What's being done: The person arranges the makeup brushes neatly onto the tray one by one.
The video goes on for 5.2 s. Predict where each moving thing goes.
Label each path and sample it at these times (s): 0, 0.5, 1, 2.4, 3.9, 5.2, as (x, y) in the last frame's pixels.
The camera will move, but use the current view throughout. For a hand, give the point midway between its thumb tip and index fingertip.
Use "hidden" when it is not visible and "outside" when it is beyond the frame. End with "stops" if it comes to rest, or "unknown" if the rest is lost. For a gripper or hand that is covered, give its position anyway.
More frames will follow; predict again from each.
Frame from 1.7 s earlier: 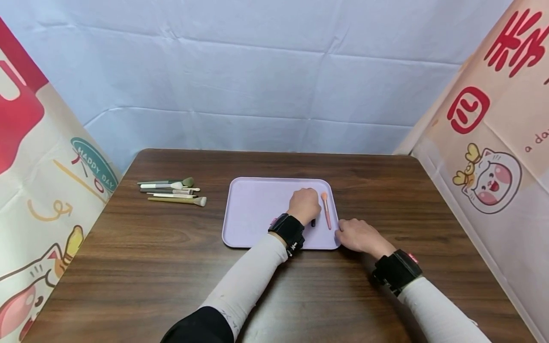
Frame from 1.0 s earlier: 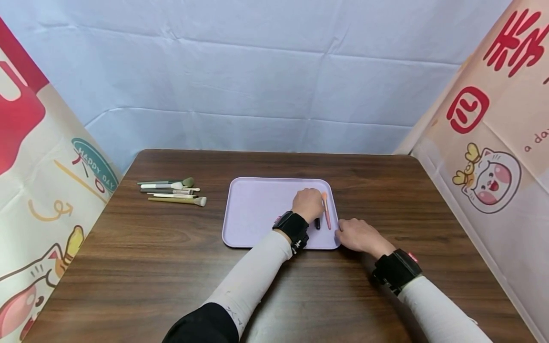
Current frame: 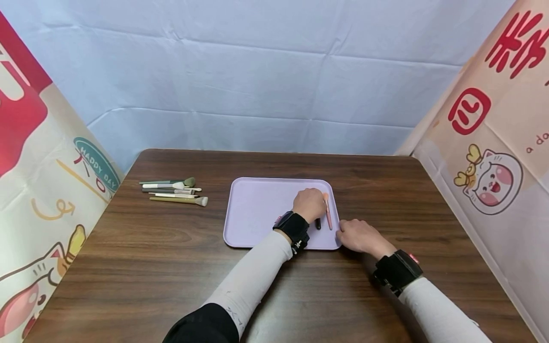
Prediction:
left hand: (326, 205) (318, 203) (302, 191) (257, 188) (189, 197) (178, 201)

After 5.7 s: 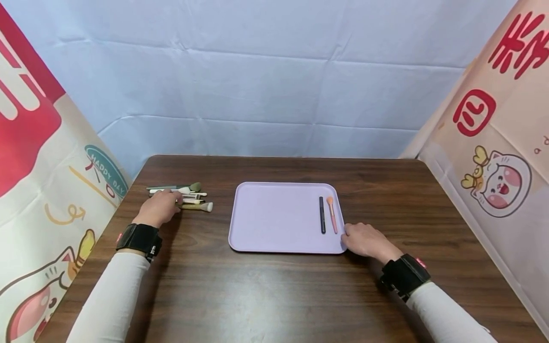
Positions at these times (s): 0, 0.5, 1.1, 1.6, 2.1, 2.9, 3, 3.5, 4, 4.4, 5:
olive-green makeup brush: (184, 206) (185, 210) (193, 202) (199, 197) (207, 196) (220, 195) (222, 195) (231, 194) (241, 194) (252, 198) (264, 199)
left hand: (187, 207) (188, 211) (194, 206) (202, 201) (212, 199) (223, 200) (224, 201) (233, 200) (244, 200) (254, 204) (266, 206)

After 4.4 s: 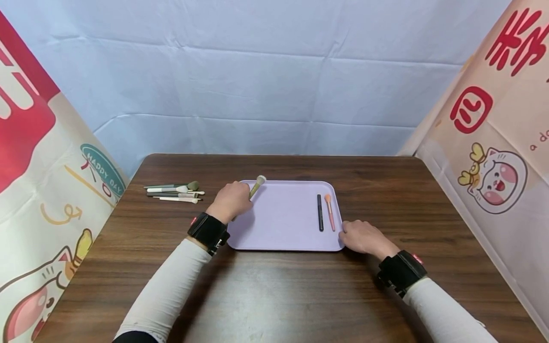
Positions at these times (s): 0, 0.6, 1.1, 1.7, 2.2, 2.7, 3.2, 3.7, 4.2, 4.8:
olive-green makeup brush: (250, 196) (262, 198) (271, 196) (282, 198) (291, 198) (297, 197) (304, 197) (307, 197) (309, 199) (310, 202)
left hand: (252, 203) (264, 205) (273, 204) (284, 206) (294, 208) (302, 210) (309, 210) (313, 210) stops

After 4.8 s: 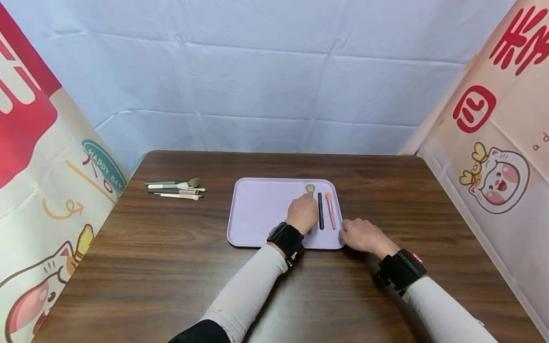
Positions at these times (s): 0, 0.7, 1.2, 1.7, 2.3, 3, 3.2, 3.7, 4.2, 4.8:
left hand: (317, 211) (317, 210) (314, 204) (311, 207) (302, 206) (283, 202) (278, 200) (264, 196) (254, 195) (243, 193)

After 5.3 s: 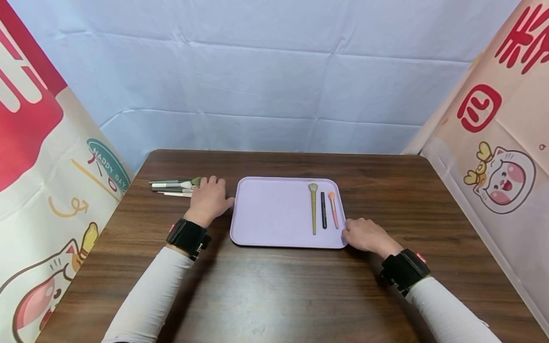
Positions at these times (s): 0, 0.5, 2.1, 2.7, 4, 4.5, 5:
slim cream makeup brush: (182, 194) (182, 194) (182, 194) (182, 194) (187, 200) (189, 200) (196, 194)
left hand: (234, 192) (221, 193) (191, 197) (189, 197) (190, 201) (191, 202) (199, 199)

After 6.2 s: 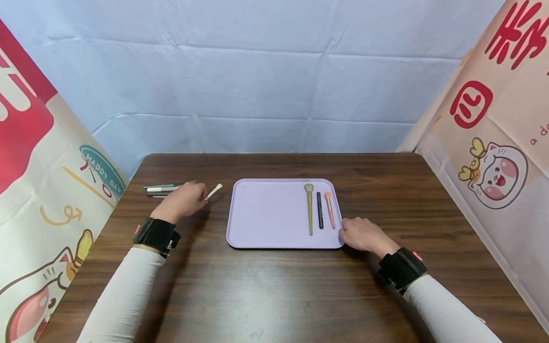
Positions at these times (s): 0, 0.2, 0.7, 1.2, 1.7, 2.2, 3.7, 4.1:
slim cream makeup brush: (208, 197) (212, 197) (220, 197) (230, 198) (241, 198) (254, 197) (282, 193) (290, 196)
left hand: (211, 200) (215, 200) (223, 201) (233, 202) (241, 202) (255, 201) (284, 202) (291, 204)

